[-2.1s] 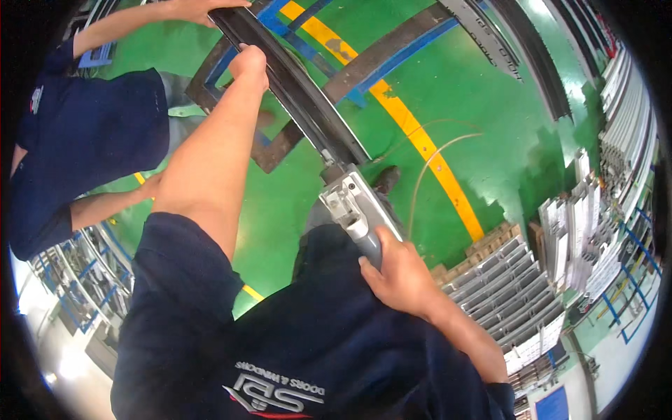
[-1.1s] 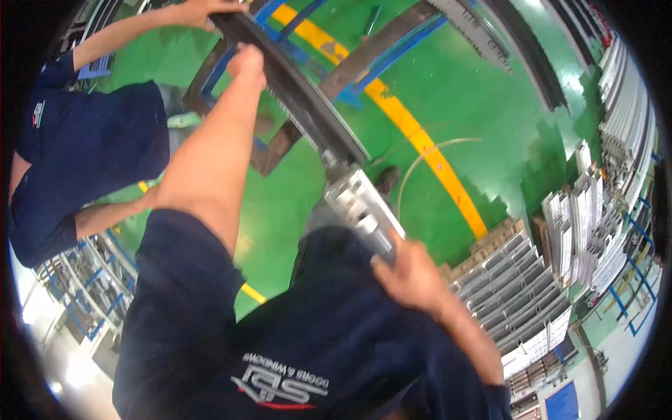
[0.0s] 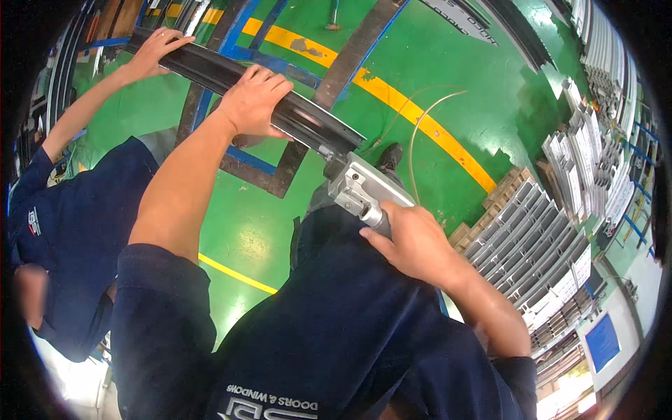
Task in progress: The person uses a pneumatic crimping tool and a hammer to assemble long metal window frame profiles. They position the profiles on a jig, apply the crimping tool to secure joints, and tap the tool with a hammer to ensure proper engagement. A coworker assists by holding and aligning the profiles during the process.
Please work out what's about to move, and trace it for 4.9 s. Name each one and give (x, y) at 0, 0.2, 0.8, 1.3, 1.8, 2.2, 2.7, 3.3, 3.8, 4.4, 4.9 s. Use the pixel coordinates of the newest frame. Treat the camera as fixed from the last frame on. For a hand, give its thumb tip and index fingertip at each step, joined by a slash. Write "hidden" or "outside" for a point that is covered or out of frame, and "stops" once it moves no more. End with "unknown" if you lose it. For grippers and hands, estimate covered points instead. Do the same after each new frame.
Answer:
silver pneumatic crimping tool: (362, 191) (362, 195) (365, 203) (369, 205) (369, 196) (381, 206) (378, 198) (332, 228) (305, 267) (332, 280) (320, 272)
green-handled mallet: (334, 17) (334, 17) (334, 17) (334, 17) (334, 17) (334, 17) (334, 17) (334, 17) (334, 17) (334, 17) (347, 35)
long black window frame profile: (257, 94) (257, 92) (259, 99) (263, 98) (253, 124) stops
left hand: (282, 131)/(290, 85) (280, 130)/(289, 85) (274, 132)/(288, 87) (272, 134)/(286, 89) (277, 147)/(248, 121) (457, 243)/(402, 214) (429, 206)/(401, 192) (342, 294)/(328, 271) (323, 300)/(318, 288) (337, 299)/(322, 299) (336, 298)/(323, 303)
right hand: (367, 229)/(384, 215) (371, 238)/(385, 221) (382, 250)/(390, 227) (387, 256)/(390, 231) (392, 238)/(390, 216) (415, 200)/(399, 182) (500, 172)/(504, 164) (399, 91)/(401, 95) (356, 28)/(354, 21) (328, 36)/(321, 24) (353, 60)/(339, 49)

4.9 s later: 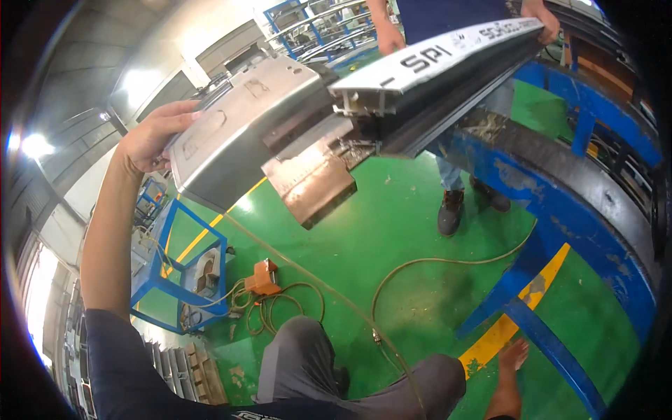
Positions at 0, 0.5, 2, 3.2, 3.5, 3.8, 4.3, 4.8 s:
silver pneumatic crimping tool: (247, 131) (258, 116) (289, 202) (278, 230) (256, 259) (224, 283) (158, 247) (151, 235)
green-handled mallet: (546, 346) (518, 359) hidden hidden hidden hidden hidden hidden
left hand: (195, 113)/(208, 111) (179, 99)/(219, 98) (130, 232)/(130, 331) (97, 345)/(133, 356) (100, 353)/(139, 361) (92, 358)/(135, 361) (57, 327)/(109, 338) (56, 296)/(110, 308)
right hand: (503, 351)/(524, 336) (510, 363)/(516, 362) (594, 105)/(607, 160) (558, 134)/(583, 200) (542, 82)/(559, 168) (546, 90)/(568, 174) (499, 169)/(553, 260) (473, 120)/(537, 209)

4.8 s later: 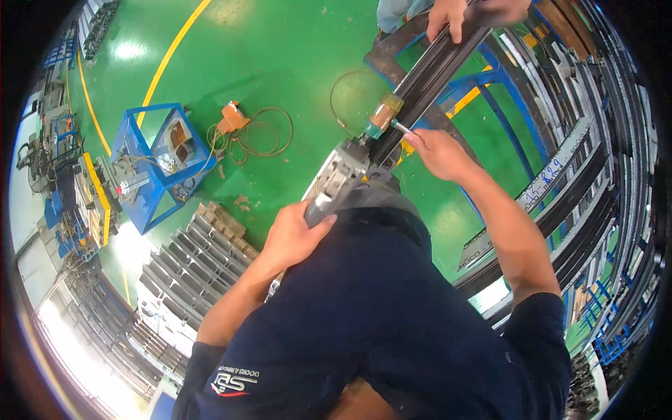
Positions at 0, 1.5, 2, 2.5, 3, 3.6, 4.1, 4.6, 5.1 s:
silver pneumatic crimping tool: (338, 178) (317, 191) (316, 194) (313, 197) (313, 193) (310, 198) (313, 197) (310, 201) (307, 205)
green-handled mallet: (397, 124) (377, 138) (381, 136) (378, 132) (375, 137) (384, 130) (375, 141) (378, 136) (389, 115)
left hand: (331, 218)/(323, 206) (311, 232)/(306, 220) (310, 238)/(305, 222) (307, 237)/(302, 221) (304, 238)/(299, 224) (304, 238)/(300, 225) (306, 241)/(300, 228) (305, 244)/(300, 228) (301, 247)/(296, 231)
right hand: (407, 136)/(418, 147) (389, 144)/(402, 156) (389, 148)/(402, 158) (384, 147)/(396, 157) (382, 143)/(394, 159) (384, 144)/(395, 154) (380, 152)/(391, 162) (378, 149)/(390, 162) (383, 137)/(391, 149)

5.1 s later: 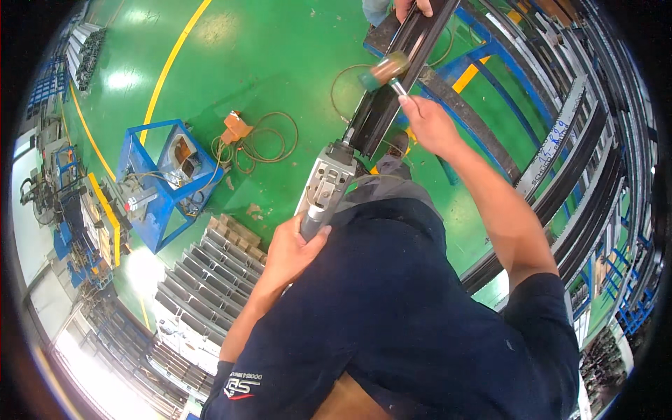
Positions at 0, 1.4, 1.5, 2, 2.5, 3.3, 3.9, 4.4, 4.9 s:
silver pneumatic crimping tool: (328, 185) (309, 192) (309, 186) (390, 147) (402, 139) (434, 138) (483, 143) (462, 150) (452, 150)
green-handled mallet: (397, 86) (495, 168) (512, 180) (536, 187) (537, 178) (552, 187) stops
long black window frame profile: (412, 52) (412, 52) (412, 52) (412, 52) (412, 52) (412, 52) (412, 52) (412, 52) (515, 20)
left hand: (326, 229)/(319, 214) (298, 219)/(290, 212) (296, 216)/(288, 208) (369, 178)/(354, 169) (387, 169)/(370, 155) (427, 174)/(414, 155) (458, 195)/(461, 177) outside (519, 20)/(525, 37)
right hand: (394, 108)/(403, 121) (490, 179)/(493, 180) (503, 188)/(506, 189) (529, 191)/(533, 193) (531, 185)/(536, 186) (528, 195)/(534, 193) (480, 147)/(473, 146) (452, 149)/(450, 161) (430, 156)/(432, 163)

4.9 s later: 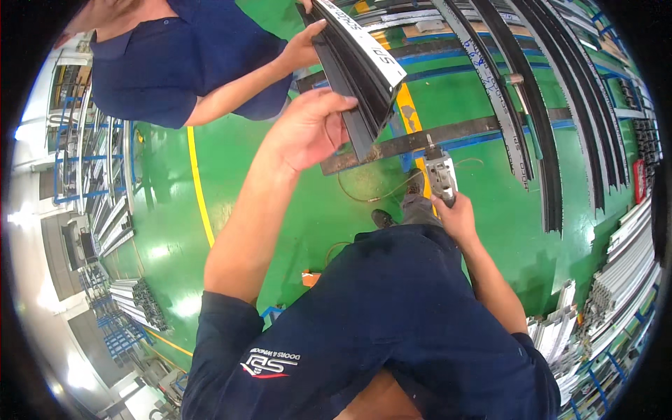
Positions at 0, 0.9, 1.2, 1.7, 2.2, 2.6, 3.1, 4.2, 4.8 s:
silver pneumatic crimping tool: (440, 175) (439, 177) (439, 178) (457, 179) (460, 160) (456, 163) (455, 190) (429, 238) (426, 225)
long black window frame profile: (355, 73) (359, 64) (350, 109) (350, 109) (350, 109) (350, 109) (350, 109) (384, 129) (382, 127)
left hand: (352, 99)/(370, 89) (368, 137)/(368, 97) (346, 99)/(335, 38) (313, 93)/(337, 85) outside outside/(404, 416) (372, 156)/(375, 117) (398, 139)/(396, 118) (397, 141)/(394, 120)
right hand: (432, 199)/(440, 196) (431, 201)/(438, 201) (429, 202)/(436, 200) (459, 183)/(463, 185) (486, 150)/(485, 169) (479, 159)/(477, 166) (454, 205)/(460, 203) (427, 248)/(439, 247) (426, 234)/(434, 230)

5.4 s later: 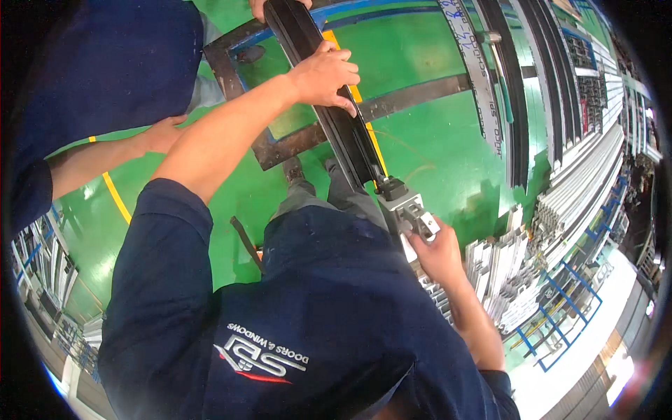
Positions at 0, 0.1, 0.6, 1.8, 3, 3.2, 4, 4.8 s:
silver pneumatic crimping tool: (407, 215) (405, 213) (405, 223) (410, 221) (398, 212) (396, 212) (394, 201) (390, 197)
left hand: (354, 114)/(346, 86) (354, 115)/(348, 86) (340, 93)/(334, 66) (340, 95)/(324, 62) (343, 98)/(336, 64) (338, 98)/(336, 63) (338, 100)/(334, 69) (340, 96)/(342, 64)
right hand: (410, 230)/(418, 222) (408, 234)/(417, 224) (403, 255)/(419, 234) (409, 248)/(415, 252) (396, 248)/(404, 246) (396, 242)/(405, 242) (390, 241)/(400, 239) (380, 234)/(396, 229)

